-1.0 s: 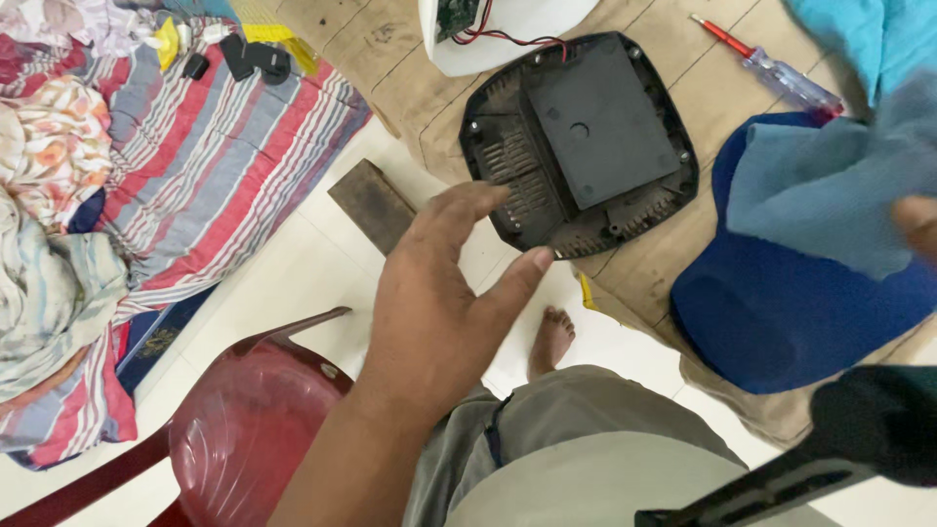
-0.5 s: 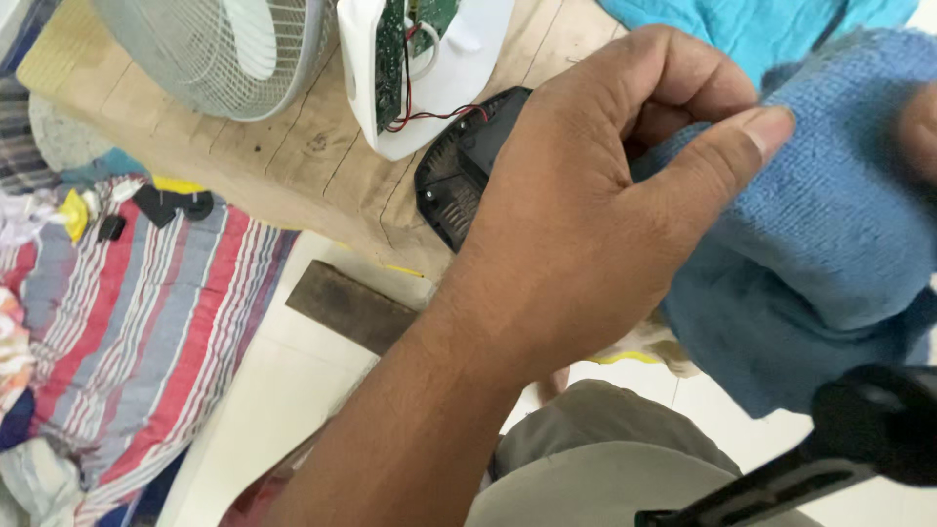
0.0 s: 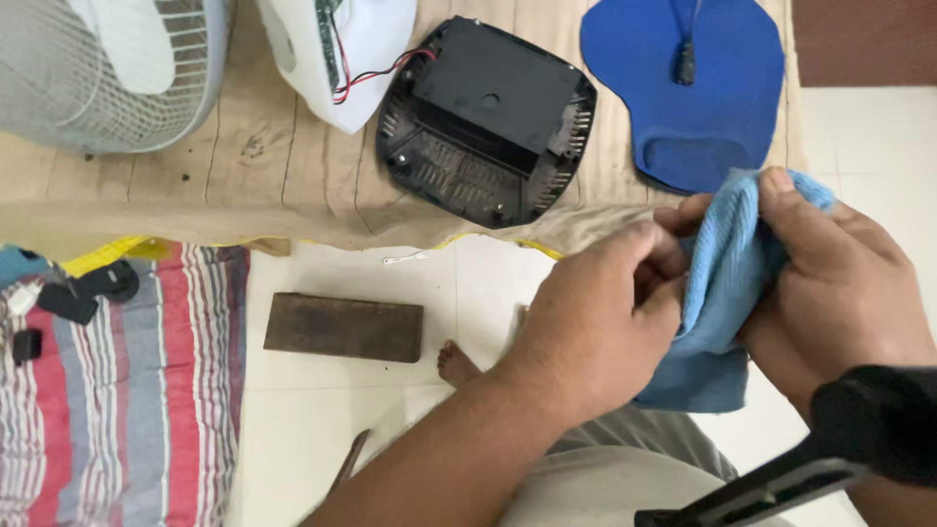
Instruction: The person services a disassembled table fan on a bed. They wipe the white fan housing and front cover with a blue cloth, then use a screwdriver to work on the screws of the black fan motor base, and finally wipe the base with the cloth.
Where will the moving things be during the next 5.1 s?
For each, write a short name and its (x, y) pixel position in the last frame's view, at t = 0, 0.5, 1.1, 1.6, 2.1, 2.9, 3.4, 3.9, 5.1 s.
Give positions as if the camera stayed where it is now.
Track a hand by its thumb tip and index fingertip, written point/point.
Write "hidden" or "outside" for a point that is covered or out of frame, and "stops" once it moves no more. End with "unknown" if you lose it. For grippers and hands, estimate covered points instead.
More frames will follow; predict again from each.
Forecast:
blue microfiber cloth: (720, 293) (565, 267) (525, 298) (541, 238) (515, 287) (537, 272) (541, 264) (536, 280) (596, 213)
left hand: (693, 280)/(681, 272) (514, 154)/(542, 35) (499, 180)/(560, 63) (507, 184)/(568, 73) (496, 184)/(559, 77) (510, 178)/(568, 66) (514, 176)/(570, 61) (513, 175)/(567, 61) (523, 170)/(567, 65)
right hand: (787, 190)/(725, 208) (556, 215)/(557, 177) (505, 244)/(518, 205) (530, 214)/(553, 184) (501, 249)/(534, 207) (515, 264)/(560, 189) (518, 273)/(561, 198) (516, 278)/(557, 199) (587, 242)/(583, 180)

